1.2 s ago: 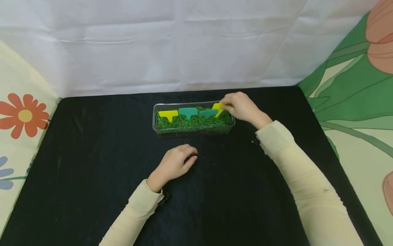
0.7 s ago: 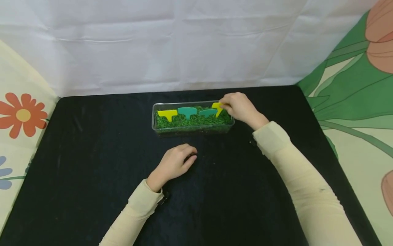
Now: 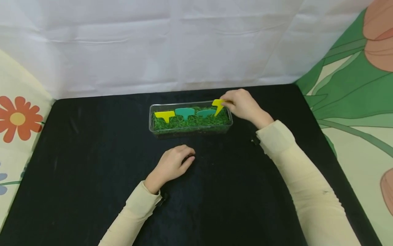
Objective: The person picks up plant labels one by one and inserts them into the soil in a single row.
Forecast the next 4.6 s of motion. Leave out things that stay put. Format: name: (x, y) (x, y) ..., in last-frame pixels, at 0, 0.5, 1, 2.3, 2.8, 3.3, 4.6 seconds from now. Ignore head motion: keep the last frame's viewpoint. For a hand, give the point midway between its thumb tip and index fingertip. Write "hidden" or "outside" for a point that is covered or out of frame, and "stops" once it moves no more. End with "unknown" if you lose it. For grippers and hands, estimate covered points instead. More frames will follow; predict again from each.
yellow T-shaped plant label: (219, 105) (217, 107) (216, 107) (211, 107) stops
right hand: (228, 105) (227, 106) (226, 105) (220, 107) stops

